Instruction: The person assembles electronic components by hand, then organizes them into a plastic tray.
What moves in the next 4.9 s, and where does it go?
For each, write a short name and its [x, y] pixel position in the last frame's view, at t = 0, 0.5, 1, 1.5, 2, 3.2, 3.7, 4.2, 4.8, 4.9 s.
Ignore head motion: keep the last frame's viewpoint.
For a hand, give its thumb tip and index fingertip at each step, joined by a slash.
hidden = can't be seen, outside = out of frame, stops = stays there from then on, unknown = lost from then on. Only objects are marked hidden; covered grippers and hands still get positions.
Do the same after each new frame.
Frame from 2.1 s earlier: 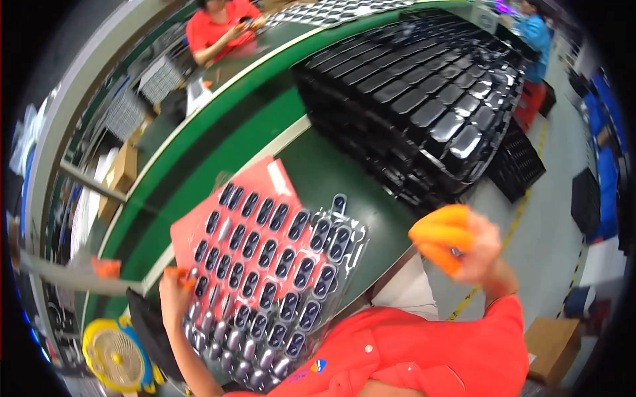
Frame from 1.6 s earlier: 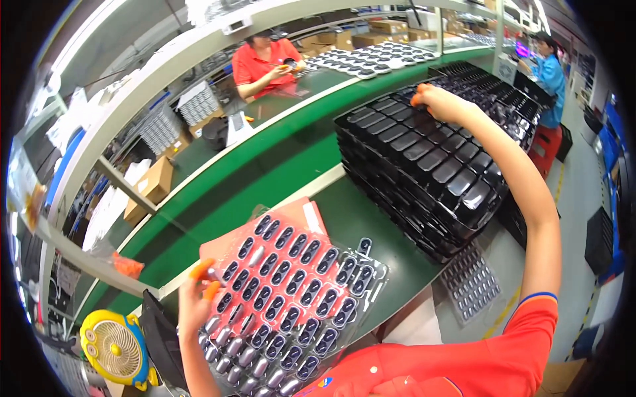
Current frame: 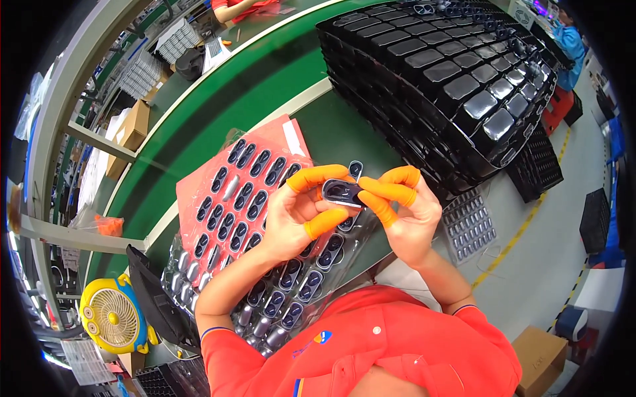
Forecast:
silver earbud case shell: [341, 193] [344, 195] [349, 198] [349, 212] [356, 216] [381, 203] [369, 220] [348, 207] [331, 231] [330, 232]
dark earbud case insert: [347, 193] [345, 191] [349, 201] [349, 209] [355, 211] [381, 203] [369, 220] [348, 206] [331, 232] [330, 233]
left hand: [344, 215]/[343, 173] [341, 205]/[339, 178] [341, 204]/[341, 192] [350, 209]/[346, 205] [357, 216]/[355, 204] [353, 199]/[348, 179] [353, 200]/[356, 190] [331, 232]/[329, 200] [316, 253]/[308, 222] [316, 254]/[307, 222]
right hand: [363, 201]/[366, 182] [355, 202]/[362, 181] [360, 201]/[363, 180] [361, 205]/[359, 189] [363, 210]/[359, 195] [391, 176]/[364, 181] [367, 192]/[358, 204] [371, 194]/[349, 189] [351, 227]/[334, 206] [351, 229]/[333, 207]

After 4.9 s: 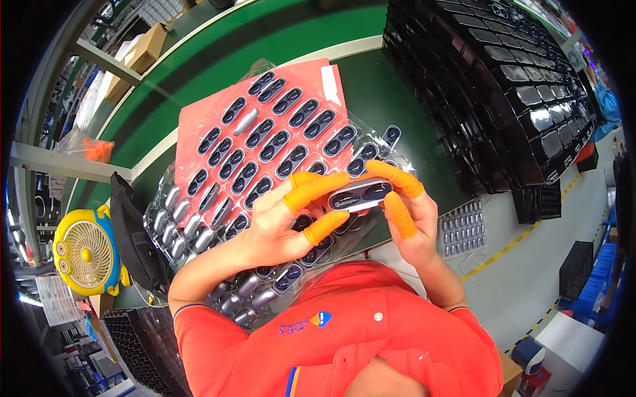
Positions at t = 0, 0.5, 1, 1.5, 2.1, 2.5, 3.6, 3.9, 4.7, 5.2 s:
silver earbud case shell: [360, 196] [360, 203] [352, 211] [384, 199] [335, 203] [156, 173] [180, 164] stops
dark earbud case insert: [360, 197] [360, 203] [355, 212] [384, 198] [335, 203] [156, 173] [180, 164] stops
silver earbud case shell: hidden hidden hidden hidden [179, 208] [179, 208] [179, 208] [178, 199] [349, 179] [394, 213]
left hand: [341, 217]/[344, 177] [334, 223]/[340, 184] [345, 216]/[352, 188] [372, 213]/[379, 172] [318, 214]/[319, 165] [165, 176]/[168, 155] [184, 148]/[184, 135] [175, 184]/[170, 176] [312, 161]/[328, 125] [365, 210]/[384, 171]
right hand: [389, 198]/[375, 168] [389, 211]/[375, 176] [370, 221]/[365, 188] [402, 212]/[399, 172] [356, 233]/[362, 193] [364, 231]/[357, 196] [353, 241]/[353, 200] [361, 243]/[365, 205] [502, 15]/outside [465, 249]/[476, 239]

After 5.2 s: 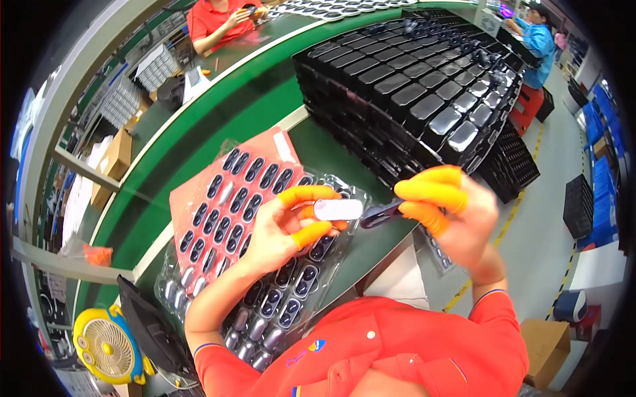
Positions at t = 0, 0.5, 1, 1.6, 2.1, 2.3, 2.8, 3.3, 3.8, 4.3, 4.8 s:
silver earbud case shell: [338, 209] [340, 216] [340, 216] [339, 225] [342, 219] [340, 226] [341, 226] [346, 229] [344, 233] [354, 223] [346, 228]
dark earbud case insert: [382, 213] [339, 213] [338, 211] [340, 213] [342, 214] [338, 221] [337, 222] [344, 226] [342, 230] [352, 221] [346, 226]
left hand: [326, 223]/[330, 192] [336, 230]/[339, 200] [337, 228]/[340, 199] [337, 233]/[335, 225] [333, 222]/[337, 210] [334, 230]/[339, 216] [333, 228]/[340, 217] [341, 227]/[345, 219] [337, 238]/[343, 227] [344, 241]/[353, 220] [338, 244]/[346, 227]
right hand: [401, 211]/[400, 197] [363, 213]/[365, 198] [362, 216]/[364, 200] [347, 231]/[346, 214] [356, 216]/[351, 208] [352, 220]/[348, 214] [357, 222]/[353, 214] [354, 212]/[354, 205] [345, 222]/[348, 217] [360, 197]/[361, 214] [348, 211]/[349, 218]

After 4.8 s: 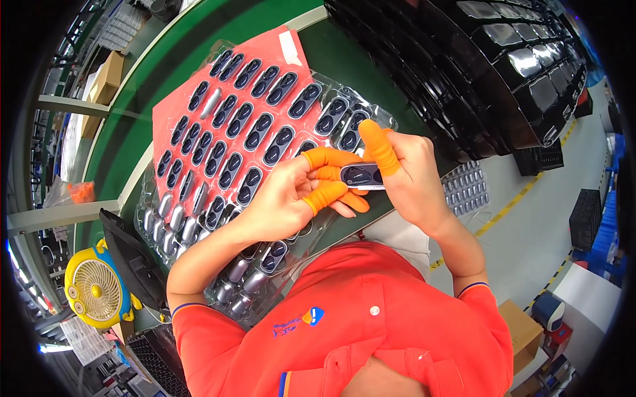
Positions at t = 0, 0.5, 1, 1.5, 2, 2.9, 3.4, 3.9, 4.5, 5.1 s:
silver earbud case shell: [363, 176] [358, 178] [371, 185] [368, 188] [334, 205] hidden hidden [151, 196] stops
dark earbud case insert: [363, 176] [358, 177] [371, 185] [368, 188] [334, 205] hidden hidden [151, 196] stops
silver earbud case shell: hidden hidden hidden hidden hidden hidden [164, 184] [287, 165] [506, 87] [494, 67]
left hand: [345, 185]/[359, 161] [339, 185]/[348, 174] [333, 179]/[330, 169] [354, 183]/[360, 158] [307, 205]/[311, 173] [166, 215]/[159, 208] [167, 196]/[154, 172] [279, 183]/[284, 143] [502, 92]/[514, 63] [503, 67]/[504, 57]
right hand: [366, 141]/[366, 151] [353, 152]/[362, 158] [384, 166]/[354, 181] [372, 158]/[349, 181] [333, 182]/[320, 203] [485, 255]/[480, 240] [571, 51]/[566, 35] unknown

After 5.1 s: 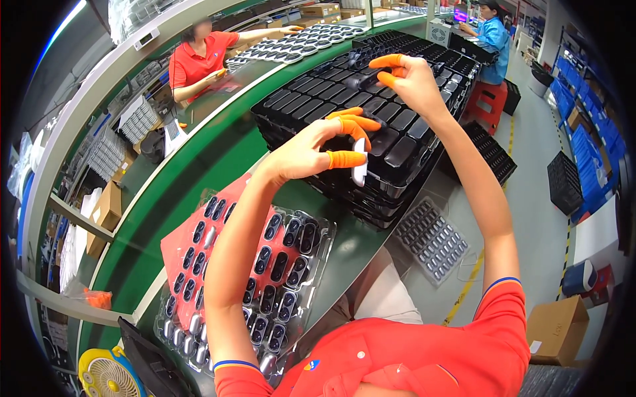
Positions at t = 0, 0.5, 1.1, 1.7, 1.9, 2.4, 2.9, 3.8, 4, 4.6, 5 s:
silver earbud case shell: [359, 162] [353, 129] [319, 198] [310, 247] [307, 249] [310, 256] [312, 245] [309, 259] [307, 244] [319, 261] [244, 284]
dark earbud case insert: hidden [376, 89] [350, 164] [315, 246] [309, 245] hidden hidden [310, 258] [309, 243] [320, 262] [245, 284]
left hand: [361, 160]/[365, 150] [355, 127]/[358, 123] [310, 210]/[312, 175] [307, 260]/[305, 232] [305, 255]/[304, 233] [310, 262]/[305, 247] [307, 254]/[302, 243] [303, 256]/[305, 245] [302, 253]/[304, 240] [315, 261]/[314, 249] [232, 291]/[232, 277]
right hand: [384, 76]/[373, 66] [387, 87]/[379, 78] [371, 171]/[363, 151] [331, 242]/[327, 231] [326, 244]/[326, 224] [321, 254]/[316, 239] [323, 246]/[321, 229] [314, 252]/[311, 243] [313, 244]/[306, 236] [319, 264]/[318, 258] [439, 132]/[438, 112]

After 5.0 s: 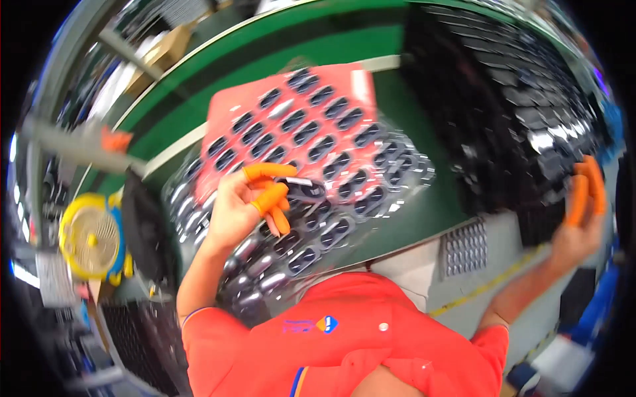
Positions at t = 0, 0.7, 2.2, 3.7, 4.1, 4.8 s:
silver earbud case shell: [301, 189] [176, 196] hidden hidden hidden hidden
silver earbud case shell: hidden [212, 199] [394, 191] [396, 194] [388, 195] [409, 208]
dark earbud case insert: hidden [570, 179] [393, 189] [392, 193] [385, 192] [405, 209]
left hand: [282, 190]/[288, 172] [204, 203]/[199, 195] [388, 205]/[398, 170] [387, 193]/[395, 178] [379, 190]/[389, 175] [386, 194]/[386, 178]
right hand: [581, 180]/[591, 164] [577, 189]/[585, 160] [411, 192]/[419, 183] [410, 193]/[410, 182] [402, 197]/[401, 186] [419, 186]/[399, 187]

